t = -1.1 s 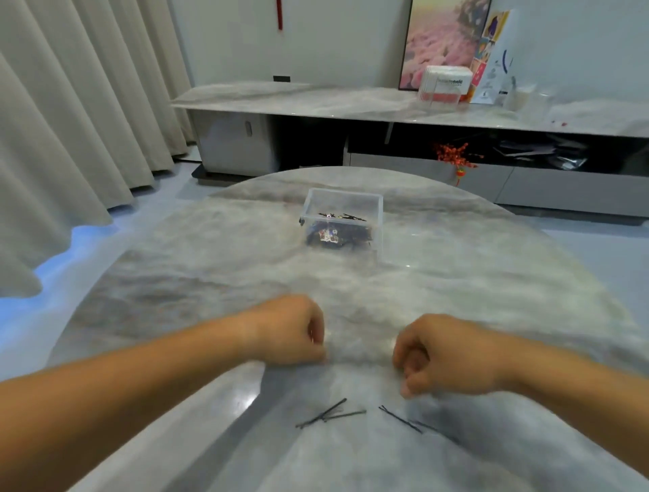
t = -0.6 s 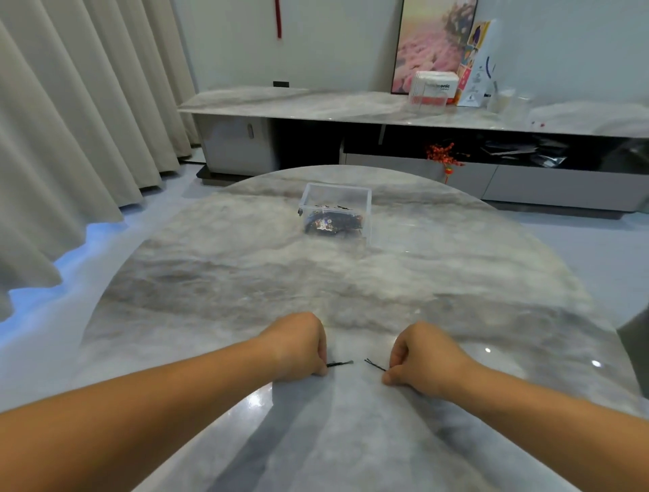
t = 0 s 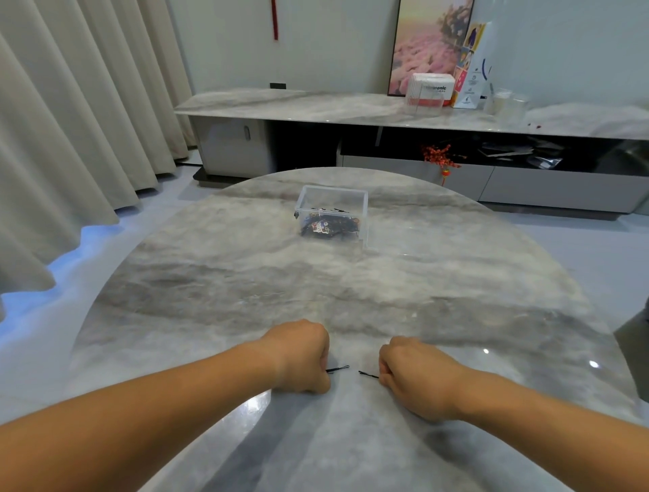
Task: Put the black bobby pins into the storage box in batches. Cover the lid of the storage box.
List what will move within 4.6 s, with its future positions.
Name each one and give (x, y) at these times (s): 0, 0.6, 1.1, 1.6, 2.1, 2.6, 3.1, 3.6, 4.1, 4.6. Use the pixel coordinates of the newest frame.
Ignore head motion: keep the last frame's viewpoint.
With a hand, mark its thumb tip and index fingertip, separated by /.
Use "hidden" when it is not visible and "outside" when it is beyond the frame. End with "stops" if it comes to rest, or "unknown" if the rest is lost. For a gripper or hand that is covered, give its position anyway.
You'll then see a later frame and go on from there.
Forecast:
bunch of black bobby pins: (335, 369) (325, 267) (330, 190) hidden hidden hidden hidden hidden hidden hidden
bunch of black bobby pins: (370, 375) (371, 269) (339, 194) hidden hidden hidden hidden hidden hidden hidden
clear plastic box lid: (400, 236) (400, 236) (400, 236) (400, 236) (403, 243) (412, 204) (334, 193) (334, 198) stops
left hand: (317, 377)/(316, 375) (313, 283)/(312, 279) (322, 186)/(326, 189) (348, 198)/(346, 209) (391, 253)/(379, 245) (402, 213)/(389, 201) (306, 201)/(300, 194) (304, 201)/(301, 198) (308, 199)/(292, 203) (309, 199)/(301, 202)
right hand: (385, 370)/(395, 378) (379, 277)/(380, 280) (344, 192)/(345, 196) (413, 204)/(418, 224) (433, 250)/(424, 259) (457, 199)/(446, 215) (358, 195)/(352, 205) (353, 211)/(357, 206) stops

